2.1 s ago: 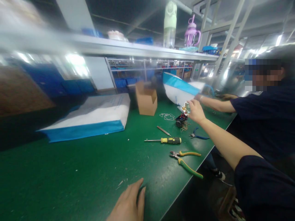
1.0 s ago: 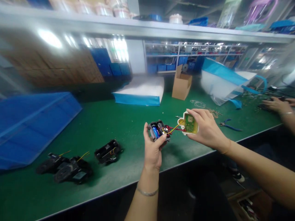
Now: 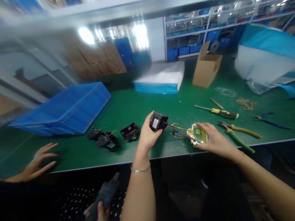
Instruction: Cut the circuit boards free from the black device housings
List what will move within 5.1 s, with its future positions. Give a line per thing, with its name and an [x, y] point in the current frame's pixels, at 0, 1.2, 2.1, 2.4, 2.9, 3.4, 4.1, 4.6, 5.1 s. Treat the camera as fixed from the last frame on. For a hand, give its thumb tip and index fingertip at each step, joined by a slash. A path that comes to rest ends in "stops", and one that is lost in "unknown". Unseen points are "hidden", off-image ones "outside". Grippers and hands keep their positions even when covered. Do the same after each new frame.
black housing with blue battery: [159, 122] [163, 125] [163, 123] [162, 124] [164, 124] [164, 125] [166, 126] [170, 128] [171, 127]
green circuit board in white frame: [198, 135] [189, 127] [189, 127] [189, 127] [189, 128] [193, 127] [198, 122] [200, 123] [201, 122]
left hand: [163, 130]/[155, 112] [163, 129]/[158, 118] [164, 125]/[157, 116] [165, 126]/[157, 117] [166, 129]/[160, 116] [166, 127]/[165, 118] [161, 124]/[163, 119] [164, 129]/[170, 131] [171, 134]/[174, 133]
right hand: [196, 143]/[194, 124] [172, 135]/[172, 133] [182, 134]/[182, 134] [230, 115]/[229, 116] [187, 130]/[190, 118] [188, 131]/[194, 117] [199, 126]/[201, 115] [199, 126]/[205, 116] [198, 126]/[205, 116]

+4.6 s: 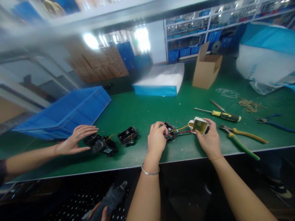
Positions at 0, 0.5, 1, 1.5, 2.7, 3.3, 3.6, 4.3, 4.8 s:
black housing with blue battery: [168, 131] [170, 131] [169, 129] [170, 130] [171, 130] [176, 130] [177, 133] [177, 136] [176, 136]
green circuit board in white frame: [200, 126] [200, 126] [200, 126] [200, 127] [205, 134] [210, 140] stops
yellow and green cutting pliers: [238, 137] [238, 137] [238, 137] [238, 137] [238, 137] [238, 137] [236, 135] [241, 147] [198, 169]
left hand: [162, 133]/[168, 135] [169, 138]/[172, 137] [175, 134]/[172, 140] [178, 137]/[176, 131] [174, 140]/[176, 135] [181, 140]/[184, 141] [182, 142]/[184, 140] [185, 148]/[180, 134] [182, 147]/[180, 136]
right hand: [199, 130]/[205, 119] [198, 130]/[205, 119] [197, 130]/[205, 120] [199, 127]/[205, 121] [207, 130]/[210, 123] [212, 136]/[212, 128] [223, 139]/[234, 126] [243, 151]/[239, 143] [200, 161]/[190, 161]

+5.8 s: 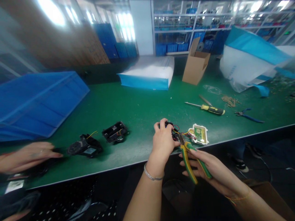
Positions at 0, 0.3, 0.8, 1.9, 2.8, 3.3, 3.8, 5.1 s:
black housing with blue battery: [171, 130] [171, 131] [172, 134] [175, 134] [176, 133] [175, 133] [174, 135] [161, 119]
green circuit board in white frame: [199, 134] [199, 134] [199, 134] [199, 134] [199, 134] [199, 134] [199, 134] [216, 133]
yellow and green cutting pliers: [191, 157] [191, 157] [191, 154] [195, 152] [195, 151] [194, 150] [228, 124] [233, 127]
left hand: [178, 144]/[174, 130] [177, 144]/[174, 131] [176, 146]/[176, 130] [179, 146]/[179, 127] [179, 144]/[180, 126] [179, 144]/[178, 126] [178, 146]/[175, 127] [168, 125]/[158, 109]

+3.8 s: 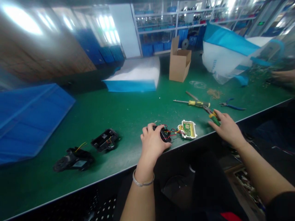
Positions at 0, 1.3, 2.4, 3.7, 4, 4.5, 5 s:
black housing with blue battery: [164, 134] [146, 121] [169, 123] [176, 131] [173, 127] [175, 125] [168, 121]
green circuit board in white frame: [188, 130] [202, 127] [198, 127] stops
left hand: [169, 144]/[164, 126] [155, 126]/[142, 112] [173, 131]/[167, 117] [184, 142]/[180, 129] [175, 137]/[178, 125] [178, 132]/[177, 131] [171, 129]/[176, 126]
right hand: [209, 121]/[214, 110] [196, 130]/[201, 114] [181, 138]/[181, 142] [185, 130]/[188, 141] [183, 135]/[187, 145] [179, 146]/[177, 154] [195, 133]/[194, 141]

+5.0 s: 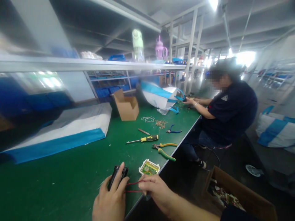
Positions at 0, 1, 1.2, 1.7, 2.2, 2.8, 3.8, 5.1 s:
black housing with blue battery: [118, 178] [120, 175] [121, 177] [119, 187] [114, 185] [113, 186] [125, 180] [109, 183]
green circuit board in white frame: [149, 169] [149, 169] [149, 169] [149, 169] [149, 169] [132, 205] [136, 188] outside
left hand: [122, 189]/[129, 179] [123, 180]/[129, 173] [122, 182]/[128, 170] [123, 195]/[124, 174] [120, 194]/[118, 176] [117, 197]/[119, 177] [128, 189]/[131, 176] [115, 190]/[116, 176]
right hand: [139, 186]/[144, 195] [130, 204]/[146, 210] [133, 201]/[145, 210] [141, 174]/[136, 178] [125, 208]/[125, 209] [121, 208]/outside [129, 190]/[136, 213] [118, 211]/[121, 217]

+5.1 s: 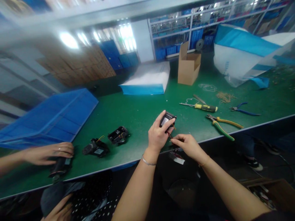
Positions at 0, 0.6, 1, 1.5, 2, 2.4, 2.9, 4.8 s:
black housing with blue battery: [168, 122] [168, 124] [165, 120] [163, 125] [162, 127] [164, 125] [166, 125] [176, 176]
green circuit board in white frame: [178, 159] [186, 158] [194, 138] [171, 122] [171, 128] [172, 134] [177, 131] hidden
left hand: [171, 128]/[174, 120] [173, 132]/[173, 121] [172, 125]/[164, 111] [168, 132]/[166, 119] [165, 132]/[165, 121] [164, 131]/[170, 122] [166, 130]/[172, 122] [186, 192]/[182, 176]
right hand: [172, 140]/[172, 144] [181, 136]/[182, 140] [168, 112]/[171, 115] [163, 132]/[167, 141] [171, 115]/[171, 126] [172, 125]/[176, 138] [173, 127]/[179, 140] unknown

